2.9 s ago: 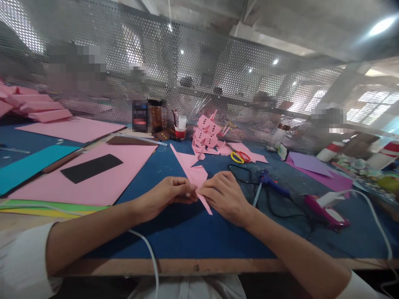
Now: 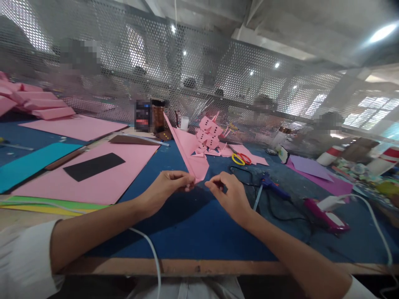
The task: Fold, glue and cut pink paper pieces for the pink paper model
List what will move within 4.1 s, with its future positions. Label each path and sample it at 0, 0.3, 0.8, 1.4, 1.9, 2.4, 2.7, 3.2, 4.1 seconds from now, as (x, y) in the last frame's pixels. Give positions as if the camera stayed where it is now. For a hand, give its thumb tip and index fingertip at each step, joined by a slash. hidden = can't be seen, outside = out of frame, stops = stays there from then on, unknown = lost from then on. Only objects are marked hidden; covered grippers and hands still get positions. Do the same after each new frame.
pink folded paper glasses: (191, 156) (194, 158) (194, 159) (192, 161) (192, 162) (192, 165) stops
left hand: (195, 179)/(195, 186) (198, 182)/(195, 193) (199, 183)/(196, 194) (198, 183)/(194, 190) (199, 182)/(194, 192) (199, 183)/(197, 193) (200, 185)/(198, 193) (199, 184)/(196, 193) (196, 179)/(195, 188)
right hand: (207, 184)/(210, 187) (199, 189)/(201, 191) (199, 187)/(200, 196) (200, 189)/(199, 195) (200, 188)/(200, 195) (200, 189)/(201, 194) (202, 190)/(205, 198) (204, 184)/(203, 197) (201, 187)/(199, 195)

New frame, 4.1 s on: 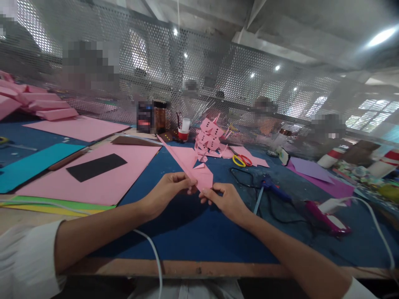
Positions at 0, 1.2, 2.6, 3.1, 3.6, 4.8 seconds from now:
pink folded paper glasses: (193, 168) (195, 168) (203, 196) (207, 211) (204, 216) (200, 223)
left hand: (198, 180)/(196, 189) (193, 175)/(193, 182) (204, 195)/(199, 200) (208, 211)/(206, 213) (209, 200)/(205, 204) (205, 191)/(194, 201)
right hand: (203, 189)/(200, 196) (204, 187)/(195, 198) (215, 174)/(210, 174) (211, 180)/(212, 182) (207, 185)/(210, 187) (205, 189)/(205, 190)

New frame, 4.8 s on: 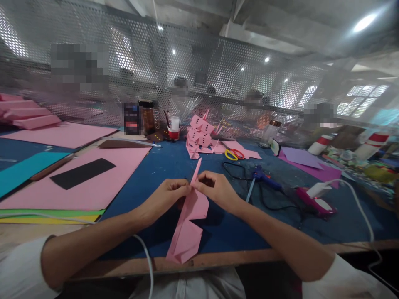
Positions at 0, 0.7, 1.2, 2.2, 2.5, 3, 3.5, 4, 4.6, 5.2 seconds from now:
pink folded paper glasses: (190, 218) (190, 219) (190, 215) (194, 217) (195, 216) (195, 218) (202, 192) (200, 195) (197, 201) (196, 201)
left hand: (194, 187)/(184, 198) (193, 186)/(191, 195) (193, 189)/(193, 191) (198, 195)/(194, 195) (199, 197)/(192, 209) (199, 200)/(193, 209) (194, 184)/(197, 197) (193, 202)/(194, 203) (197, 201)/(191, 206) (195, 199)/(187, 205)
right hand: (194, 185)/(195, 187) (196, 190)/(191, 186) (197, 188)/(190, 185) (195, 185)/(196, 190) (197, 183)/(199, 188) (196, 185)/(198, 190) (212, 165)/(216, 174) (211, 166)/(214, 175) (205, 171)/(210, 179) (205, 171)/(211, 180)

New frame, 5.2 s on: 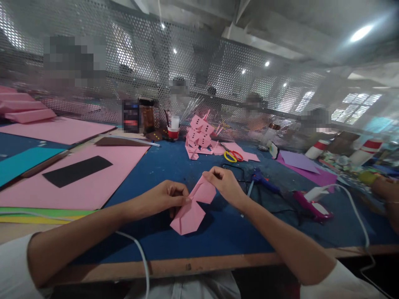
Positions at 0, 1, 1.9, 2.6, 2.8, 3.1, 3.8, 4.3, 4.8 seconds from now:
right hand: (204, 173)/(211, 182) (206, 171)/(208, 179) (199, 183)/(205, 187) (201, 177)/(204, 186) (198, 182)/(205, 187) (205, 172)/(212, 186) (207, 170)/(219, 182) (201, 180)/(207, 187) (197, 186)/(205, 190)

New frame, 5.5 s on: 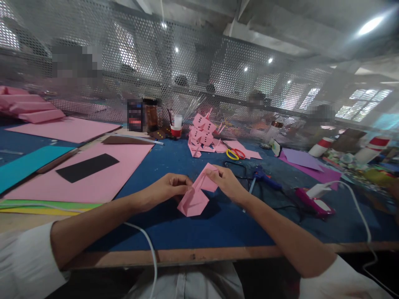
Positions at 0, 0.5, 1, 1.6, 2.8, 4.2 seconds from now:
pink folded paper glasses: (199, 190) (197, 187) (197, 175) (200, 186) (197, 179) (178, 153)
left hand: (195, 189)/(192, 194) (196, 187)/(194, 193) (186, 166)/(192, 171) (188, 169)/(192, 172) (184, 170)/(183, 174) (160, 149)/(160, 153)
right hand: (206, 171)/(209, 179) (201, 183)/(194, 184) (207, 171)/(205, 173) (204, 177)/(200, 176) (214, 165)/(207, 169) (225, 158)/(221, 156)

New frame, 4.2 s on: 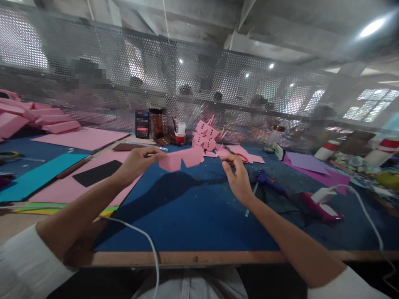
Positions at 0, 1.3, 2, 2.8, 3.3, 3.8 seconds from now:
pink folded paper glasses: (181, 159) (187, 180) stops
left hand: (165, 155)/(166, 158) (169, 165)/(171, 168) (166, 164)/(166, 167) (143, 152)/(143, 147) (138, 148)/(138, 142) unknown
right hand: (226, 162)/(223, 160) (212, 176)/(210, 178) (212, 177)/(209, 179) (209, 180)/(207, 181) stops

